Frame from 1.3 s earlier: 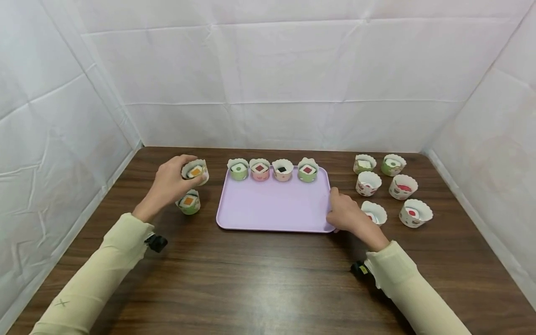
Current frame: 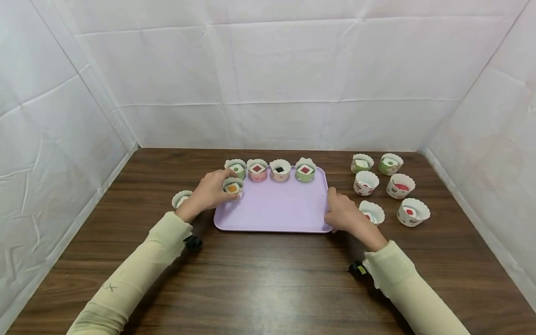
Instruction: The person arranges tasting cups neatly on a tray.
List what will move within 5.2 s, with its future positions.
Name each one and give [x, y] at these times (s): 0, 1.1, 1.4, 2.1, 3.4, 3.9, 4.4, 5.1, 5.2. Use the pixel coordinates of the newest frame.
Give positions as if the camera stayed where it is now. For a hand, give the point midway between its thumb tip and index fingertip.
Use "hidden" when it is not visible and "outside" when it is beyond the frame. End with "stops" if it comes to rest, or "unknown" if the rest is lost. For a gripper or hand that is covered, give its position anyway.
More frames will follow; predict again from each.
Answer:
green paper cup with orange-topped sushi: [181, 199] [181, 199] [181, 199] [181, 199] [184, 202] [183, 202] [187, 193] [210, 172] [215, 171]
left hand: [243, 186] [237, 181] [229, 176] [200, 162] [196, 200] [196, 200] [197, 188] [221, 170] [227, 169]

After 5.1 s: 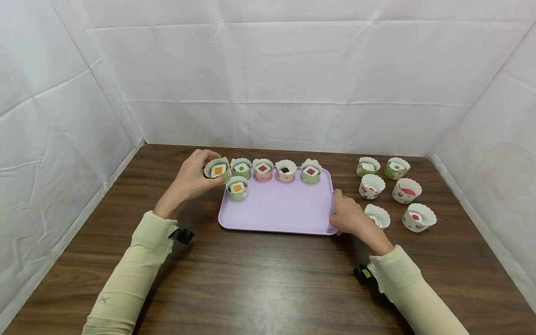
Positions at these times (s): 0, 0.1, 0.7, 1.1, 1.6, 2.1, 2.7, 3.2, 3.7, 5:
green paper cup with orange-topped sushi: [218, 170] [223, 170] [260, 175] [264, 184] [263, 186] stops
left hand: [227, 169] [233, 168] [267, 174] [271, 181] [271, 184] [266, 187] [263, 190] [255, 173] [247, 167] [231, 181]
right hand: [335, 205] [335, 205] [335, 204] [335, 204] [335, 204] [335, 206] [335, 206] [334, 206] [335, 206] [407, 187]

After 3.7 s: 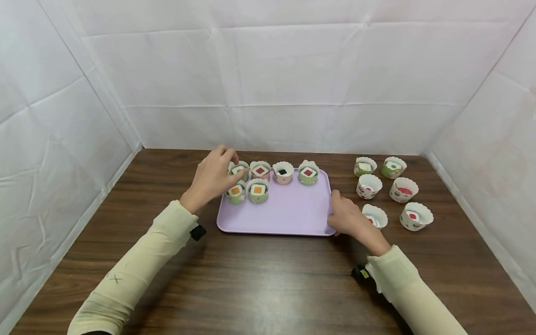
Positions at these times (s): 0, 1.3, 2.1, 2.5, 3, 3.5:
white patterned cup with red-topped sushi: [415, 217] [415, 217] [414, 217] [415, 212] [403, 188] [360, 174]
left hand: [244, 169] [229, 183] [230, 190] stops
right hand: [333, 207] [404, 187] [404, 213] [406, 208] [394, 182] [357, 170]

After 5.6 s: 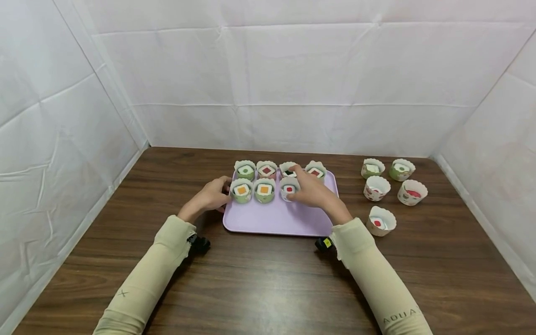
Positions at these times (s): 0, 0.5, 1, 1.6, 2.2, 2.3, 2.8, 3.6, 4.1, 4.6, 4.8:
right hand: [290, 182] [289, 183] [295, 183] [322, 194] [371, 201] [374, 204] [375, 217] [376, 220] [376, 216] [376, 210] [376, 209]

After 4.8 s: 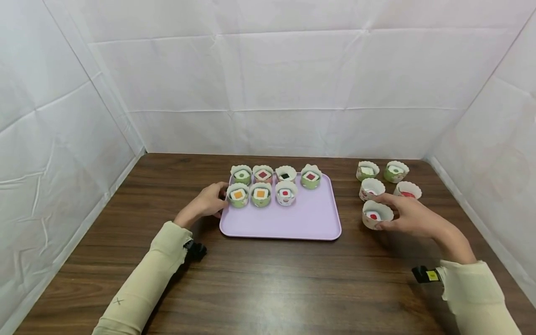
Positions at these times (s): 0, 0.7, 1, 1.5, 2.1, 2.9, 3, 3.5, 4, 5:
pink paper cup with red-topped sushi: [377, 215] [367, 205] [354, 198] [324, 187] [316, 187] [315, 194] stops
right hand: [371, 210] [361, 203] [348, 196] [320, 186] [313, 185] [310, 188] [310, 188] [310, 188] [310, 189] [328, 183]

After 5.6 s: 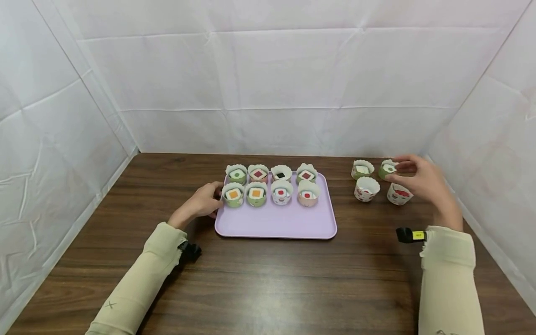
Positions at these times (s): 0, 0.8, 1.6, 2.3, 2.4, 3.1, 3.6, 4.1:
patterned paper cup with red tuna sushi: [399, 194] [401, 193] [401, 193] [401, 181] [398, 177] [331, 176] [293, 189] [257, 200]
right hand: [386, 169] [396, 182] [395, 186] [395, 175] [392, 171] [327, 174] [289, 188] [254, 199]

